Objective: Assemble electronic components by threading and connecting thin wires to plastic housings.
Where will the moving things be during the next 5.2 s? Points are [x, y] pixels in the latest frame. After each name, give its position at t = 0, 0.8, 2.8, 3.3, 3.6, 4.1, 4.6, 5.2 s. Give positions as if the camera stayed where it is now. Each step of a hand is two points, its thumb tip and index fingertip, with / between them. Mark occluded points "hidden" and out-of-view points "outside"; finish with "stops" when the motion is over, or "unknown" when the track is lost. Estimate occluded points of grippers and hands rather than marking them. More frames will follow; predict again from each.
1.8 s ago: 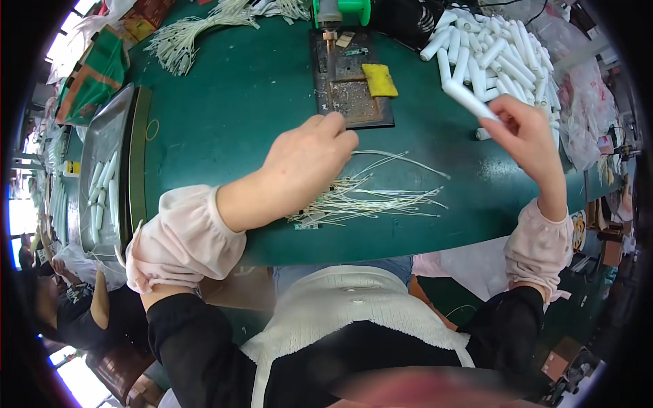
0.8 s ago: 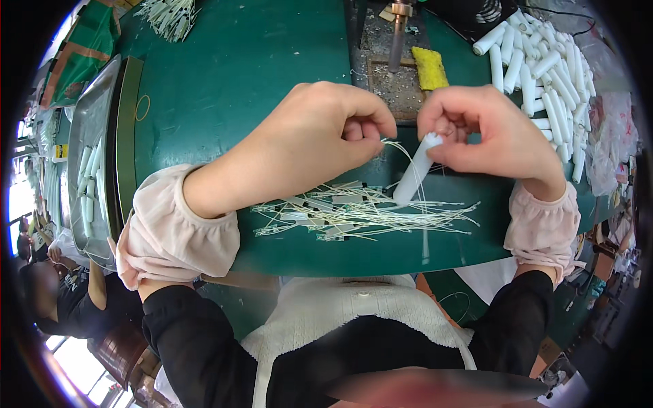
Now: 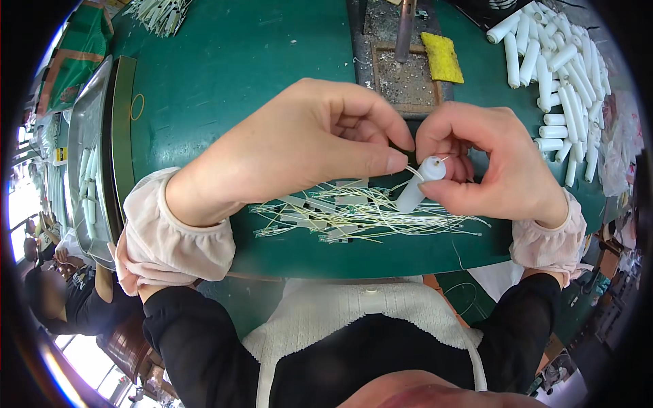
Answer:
white plastic tube: [420, 184] [425, 176] [409, 172] [405, 163] [398, 136] [400, 124] [400, 124] [397, 130]
small circuit board with thin wires: [393, 166] [375, 161] [379, 164] [372, 153] [360, 122] [363, 109] [364, 107] [362, 114]
thin solder wire: [452, 235] [452, 221] [440, 213] [442, 208] [453, 173] [444, 181] stops
left hand: [396, 164]/[400, 153] [366, 163]/[396, 140] [385, 152]/[386, 146] [398, 123]/[395, 126] [387, 83]/[384, 97] [382, 73]/[383, 78] [369, 62]/[377, 65] [383, 83]/[384, 86]
right hand: [437, 190]/[435, 161] [446, 169]/[439, 145] [417, 174]/[427, 136] [419, 157]/[423, 117] [450, 85]/[455, 89] [434, 83]/[434, 85] [435, 81]/[435, 84] [433, 92]/[433, 88]

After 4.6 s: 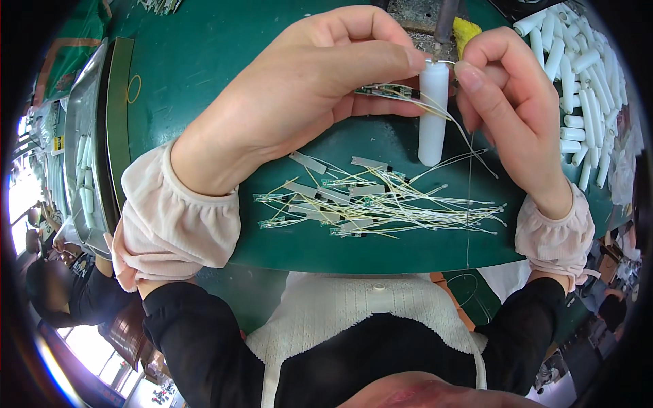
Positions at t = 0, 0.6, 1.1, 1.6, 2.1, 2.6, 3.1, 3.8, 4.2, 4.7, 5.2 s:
white plastic tube: [433, 114] [430, 120] [429, 145] [430, 148] [439, 166] [437, 177] [435, 164] [433, 161] [432, 125] [438, 111] [437, 108]
small circuit board with thin wires: [390, 91] [388, 99] [402, 133] [411, 145] [421, 158] [408, 173] [399, 127] [389, 159] [384, 112] [390, 96] [389, 93]
thin solder wire: [470, 178] [473, 182] [470, 187] [472, 189] [462, 241] [466, 244] [473, 244] [472, 244] [479, 190] [474, 181] [473, 176]
left hand: [403, 41]/[410, 45] [418, 66]/[416, 70] [418, 106]/[417, 100] [386, 132]/[416, 118] [410, 141]/[424, 117] [396, 154]/[421, 151] [415, 161]/[416, 147] [431, 137]/[417, 134] [412, 73]/[416, 86] [409, 51]/[415, 56] [414, 44]/[419, 53]
right hand: [470, 71]/[468, 73] [467, 81]/[465, 77] [446, 131]/[432, 89] [448, 143]/[441, 100] [456, 176]/[460, 132] [434, 194]/[463, 152] [425, 165]/[465, 139] [422, 160]/[463, 128] [478, 82]/[477, 81] [468, 69]/[462, 71] [467, 67]/[460, 64]

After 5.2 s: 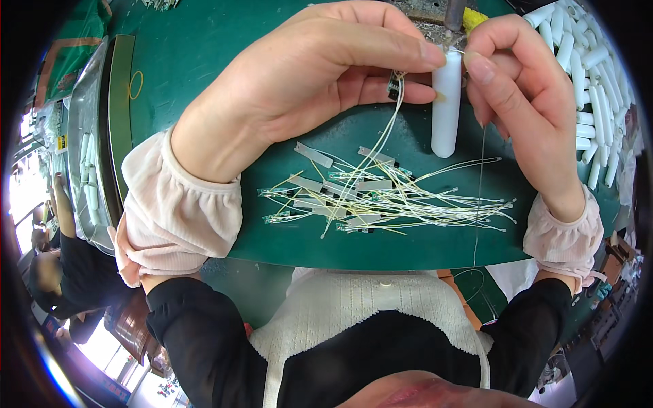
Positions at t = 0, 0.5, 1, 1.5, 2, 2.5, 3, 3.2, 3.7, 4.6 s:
white plastic tube: [446, 103] [442, 115] [447, 118] [175, 276] hidden hidden hidden hidden hidden hidden
white plastic tube: [564, 51] [564, 51] [564, 51] [557, 59] [555, 61] [524, 89] [466, 158] [506, 121] [492, 133] [458, 165]
small circuit board with thin wires: [395, 87] [393, 101] [397, 108] [148, 299] hidden hidden hidden hidden hidden hidden
small circuit board with thin wires: hidden hidden hidden hidden hidden hidden [378, 168] [342, 155] [345, 158] hidden
thin solder wire: [482, 175] [476, 180] [484, 183] [547, 180] [542, 208] [532, 191] [481, 216] [511, 188] [531, 219] [480, 216]
left hand: [421, 36]/[426, 45] [418, 55]/[424, 62] [432, 71]/[428, 79] [138, 297]/[132, 279] [279, 192]/[285, 173] [380, 144]/[383, 140] [386, 146]/[405, 128] [342, 129]/[369, 102] [333, 137]/[340, 127] [448, 143]/[444, 135]
right hand: [477, 61]/[469, 58] [457, 89]/[455, 49] [460, 102]/[456, 59] [539, 24]/[549, 26] [543, 25]/[553, 26] [537, 73]/[535, 48] [485, 142]/[479, 116] [530, 121]/[530, 105] [504, 134]/[493, 114] [458, 154]/[473, 114]

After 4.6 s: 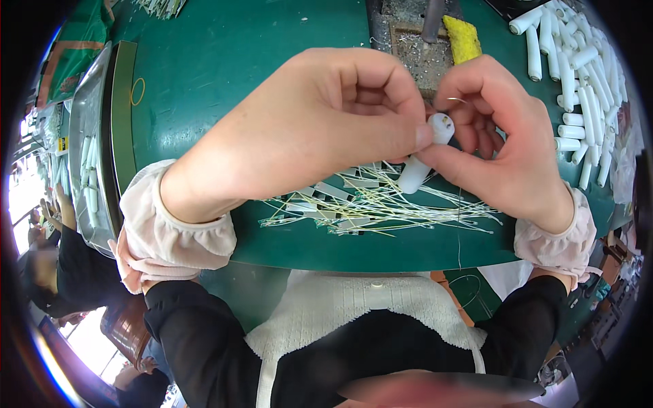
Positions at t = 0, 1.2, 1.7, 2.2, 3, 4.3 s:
white plastic tube: [424, 154] [412, 110] [408, 112] [409, 108] [407, 118] [414, 116]
small circuit board with thin wires: hidden [359, 101] [360, 102] [362, 100] [366, 117] [369, 117]
thin solder wire: [459, 209] [456, 172] [455, 172] [451, 169] [449, 176] [454, 174]
left hand: [418, 138]/[415, 131] [390, 52]/[393, 57] [385, 55]/[386, 60] [390, 51]/[390, 57] [385, 79]/[386, 77] [405, 78]/[412, 66]
right hand: [436, 152]/[446, 112] [451, 64]/[451, 67] [438, 76]/[450, 65] [436, 78]/[442, 51] [425, 104]/[420, 67] [426, 102]/[422, 69]

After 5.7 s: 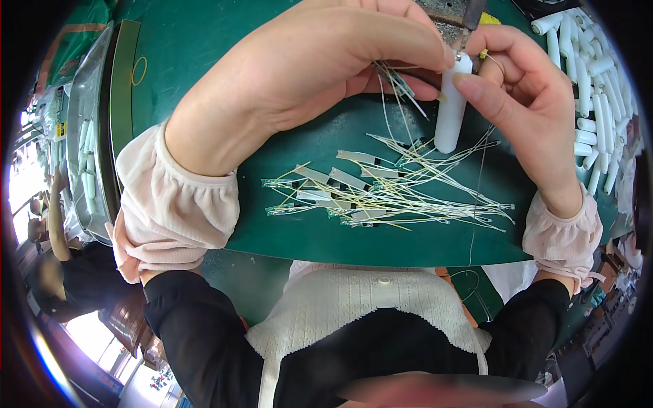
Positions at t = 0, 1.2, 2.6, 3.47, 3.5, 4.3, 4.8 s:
white plastic tube: [452, 103] [451, 115] [461, 113] [458, 100] [458, 99] [458, 103] [562, 169]
small circuit board with thin wires: [399, 85] [372, 81] [431, 105] [421, 80] [421, 80] [421, 87] [460, 168]
thin solder wire: [481, 173] [483, 178] [487, 181] [493, 163] [493, 163] [491, 166] [485, 226]
left hand: [430, 40]/[439, 50] [418, 99]/[425, 84] [456, 70]/[452, 75] [444, 41]/[445, 46] [443, 42]/[444, 47] [440, 45]/[441, 53] [599, 63]/[570, 62]
right hand: [466, 80]/[461, 45] [460, 111]/[459, 65] [478, 107]/[452, 64] [502, 50]/[493, 50] [503, 50]/[493, 49] [505, 51]/[493, 52] [465, 137]/[456, 128]

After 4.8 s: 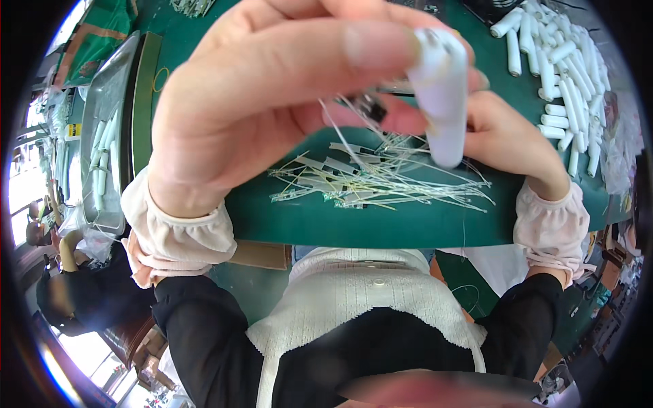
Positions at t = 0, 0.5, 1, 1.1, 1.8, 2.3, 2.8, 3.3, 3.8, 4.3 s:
white plastic tube: [442, 97] [198, 248] hidden hidden hidden hidden hidden hidden hidden hidden
white plastic tube: [513, 52] [513, 52] [513, 52] [513, 52] hidden hidden [510, 65] [467, 72] [426, 115] [424, 115]
small circuit board with thin wires: [367, 107] [173, 273] hidden hidden hidden hidden hidden hidden hidden hidden
small circuit board with thin wires: hidden hidden hidden hidden hidden hidden [397, 126] [389, 138] [394, 123] [385, 119]
yellow sponge: [442, 40] [438, 40] [460, 42] [447, 59] [436, 47] [428, 31] stops
thin solder wire: [464, 214] [478, 139] [491, 158] [492, 190] [481, 145] [495, 140] [526, 179] [484, 155] [456, 187] [461, 181]
left hand: [434, 23]/[436, 34] [154, 268]/[151, 254] [197, 216]/[192, 198] [228, 197]/[223, 177] [292, 175]/[295, 155] [312, 167]/[320, 148] [393, 111]/[393, 102] [383, 121]/[379, 115] [394, 101]/[400, 95] [408, 100]/[407, 95]
right hand: [438, 136]/[430, 129] [452, 43]/[461, 34] [469, 54]/[471, 43] [470, 71]/[470, 56] [442, 41]/[445, 37] [466, 21]/[481, 15] [506, 60]/[522, 64] [463, 66]/[464, 58] [433, 115]/[426, 86] [434, 122]/[420, 78]

